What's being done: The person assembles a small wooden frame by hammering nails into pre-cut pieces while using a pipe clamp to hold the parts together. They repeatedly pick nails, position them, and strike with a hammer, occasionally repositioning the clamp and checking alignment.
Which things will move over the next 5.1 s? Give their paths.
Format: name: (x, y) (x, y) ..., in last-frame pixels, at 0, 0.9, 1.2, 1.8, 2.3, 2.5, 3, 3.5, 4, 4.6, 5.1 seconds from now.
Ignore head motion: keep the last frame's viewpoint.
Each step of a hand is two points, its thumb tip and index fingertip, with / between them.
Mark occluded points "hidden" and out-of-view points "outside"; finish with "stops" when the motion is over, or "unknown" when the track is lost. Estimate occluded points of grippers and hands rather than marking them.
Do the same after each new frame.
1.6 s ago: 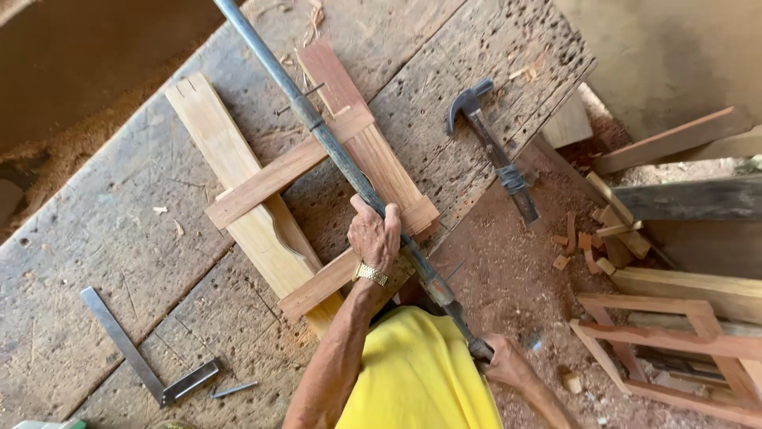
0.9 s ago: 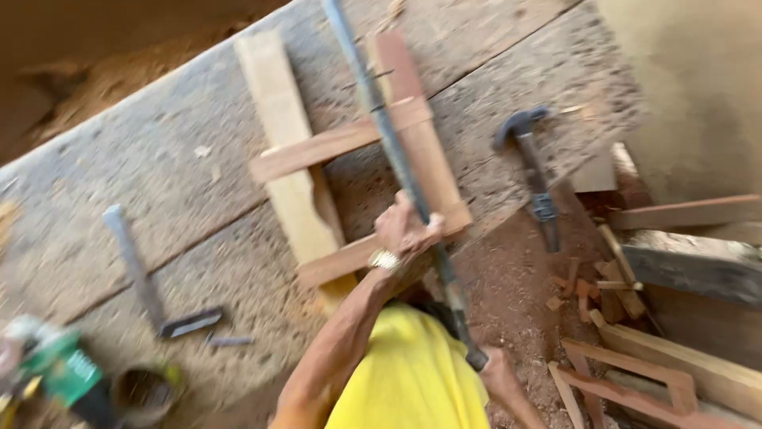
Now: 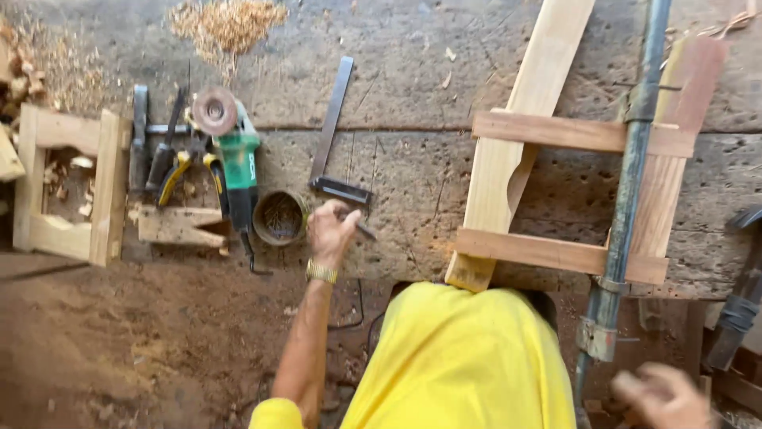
claw hammer: (743, 284) (746, 259) outside outside outside outside outside outside (736, 165) (743, 158) (743, 163)
small nail: hidden hidden (418, 235) (654, 124) (669, 119) (663, 119) (669, 122) (667, 121) (663, 127) stops
left hand: (357, 215)/(349, 211) (354, 210)/(355, 212) (409, 213)/(406, 209) (659, 126)/(668, 118) (668, 123)/(679, 117) (659, 130)/(668, 113) (663, 130)/(675, 107) (668, 123)/(680, 108) (660, 121)/(678, 109) (662, 126)/(678, 110) (642, 161)/(632, 96)
right hand: (617, 381)/(645, 379) (717, 282)/(748, 300) (716, 289)/(755, 307) (709, 291)/(741, 300) (713, 287)/(743, 297) (709, 282)/(728, 301) (719, 285)/(761, 301) (746, 284)/outside (657, 248)/(698, 219) stops

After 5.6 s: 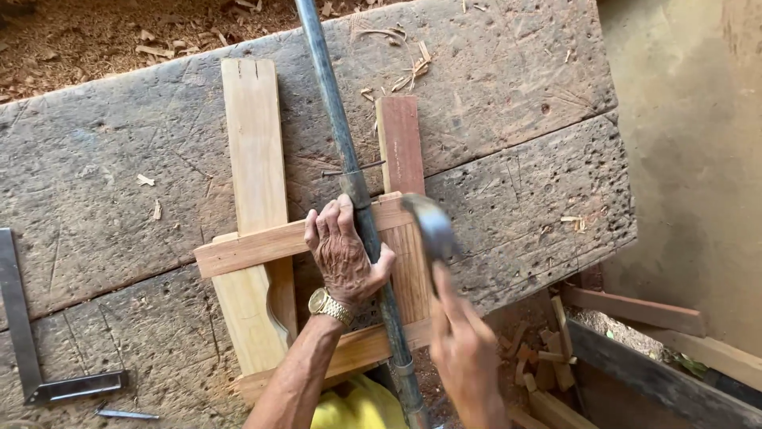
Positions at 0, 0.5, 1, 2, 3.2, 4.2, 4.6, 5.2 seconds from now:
claw hammer: (433, 256) (425, 250) (429, 258) (490, 281) (438, 272) (443, 250) (448, 257) (450, 252)
left hand: (387, 247)/(347, 196) (384, 250)/(348, 200) (388, 244)/(350, 195) (385, 238)/(347, 186) (135, 415)/(117, 405) (127, 397)/(117, 401) (123, 384)/(117, 390) (129, 379)/(121, 383)
right hand: (443, 315)/(453, 279) (427, 303)/(435, 271) (432, 304)/(443, 269) (454, 320)/(477, 299) (441, 287)/(447, 253) (439, 282)/(453, 248) (442, 283)/(460, 251) (444, 280)/(462, 248)

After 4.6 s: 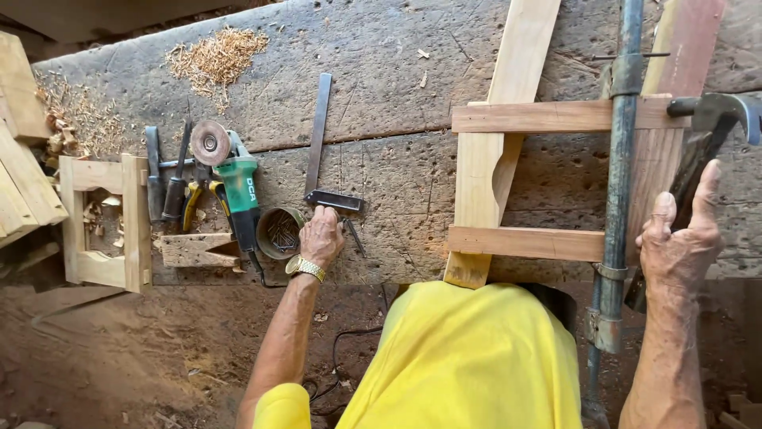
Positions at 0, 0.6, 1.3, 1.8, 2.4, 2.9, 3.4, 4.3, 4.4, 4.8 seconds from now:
claw hammer: (697, 167) (705, 158) (705, 147) (722, 170) (711, 175) (698, 167) (685, 156) (708, 135) outside (745, 127)
small nail: hidden hidden (462, 194) (663, 87) (668, 85) (666, 92) (658, 91) hidden hidden hidden
left hand: (335, 220)/(331, 222) (339, 218)/(335, 218) (457, 198)/(457, 180) (659, 93)/(667, 88) (661, 93)/(673, 58) (655, 94)/(674, 65) (649, 94)/(667, 60) (651, 130)/(623, 69) stops
right hand: (674, 197)/(718, 160) (679, 192)/(728, 153) (674, 189)/(720, 151) (676, 212)/(730, 187) (661, 219)/(720, 192) (660, 216)/(720, 176) (662, 211)/(707, 164) (692, 186)/(731, 142) (715, 199)/outside (702, 191)/(751, 154)

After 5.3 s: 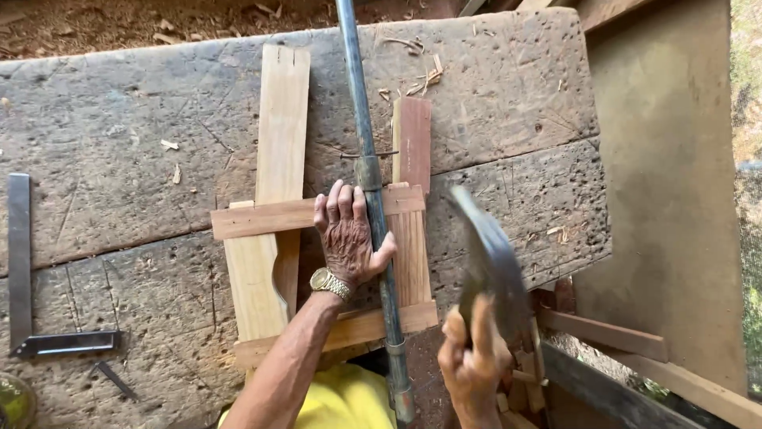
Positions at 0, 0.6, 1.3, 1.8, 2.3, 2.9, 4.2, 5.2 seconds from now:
claw hammer: (486, 274) (439, 251) (429, 241) (470, 338) outside outside (499, 423) (499, 398)
small nail: hidden hidden hidden hidden hidden hidden (449, 353) (441, 338)
left hand: (393, 232)/(361, 183) (392, 231)/(361, 181) (386, 232)/(353, 184) (198, 383)/(203, 387) (90, 396)/(89, 390) (60, 395)/(50, 398) (449, 345)/(459, 342) (439, 337)/(443, 329)
right hand: (449, 309)/(467, 302) (435, 295)/(451, 274) (423, 287)/(439, 255) (464, 373)/(488, 339) outside outside outside/(508, 407) outside/(508, 394)

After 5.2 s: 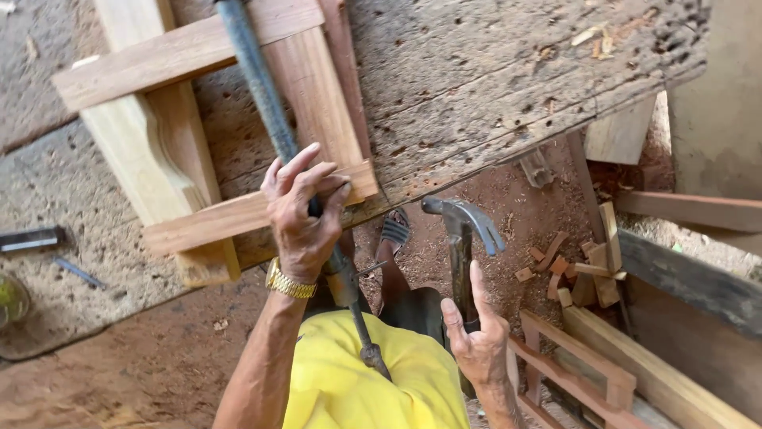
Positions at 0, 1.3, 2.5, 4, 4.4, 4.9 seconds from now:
claw hammer: (462, 268) (411, 232) (465, 258) (398, 215) (412, 209) (394, 205)
left hand: (350, 184)/(340, 167) (349, 182)/(344, 160) (341, 210)/(304, 166) (335, 207)/(302, 166) (335, 206)/(301, 163) (331, 199)/(298, 162)
right hand: (445, 306)/(476, 264) (418, 285)/(420, 243) (446, 319)/(460, 318) (417, 258)/(406, 224) (420, 264)/(416, 242) (415, 247)/(403, 220)

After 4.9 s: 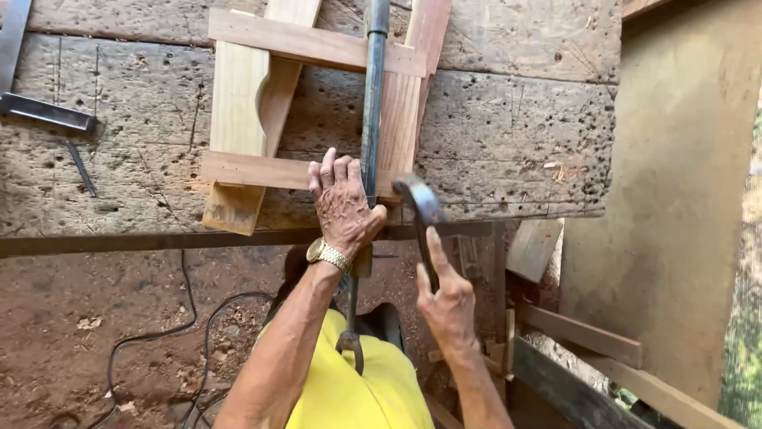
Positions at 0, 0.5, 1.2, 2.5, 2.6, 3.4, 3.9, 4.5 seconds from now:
claw hammer: (424, 226) (425, 225) (430, 223) (440, 200) (440, 200) (440, 200) (440, 200) hidden
left hand: (373, 206)/(360, 167) (374, 204)/(360, 166) (374, 208)/(364, 162) outside outside outside outside outside
right hand: (426, 268)/(439, 235) (425, 269)/(436, 227) (433, 264)/(439, 227) (173, 262)/(178, 246) (151, 259)/(157, 239) (194, 195)/(180, 186) (204, 190)/(188, 174) outside

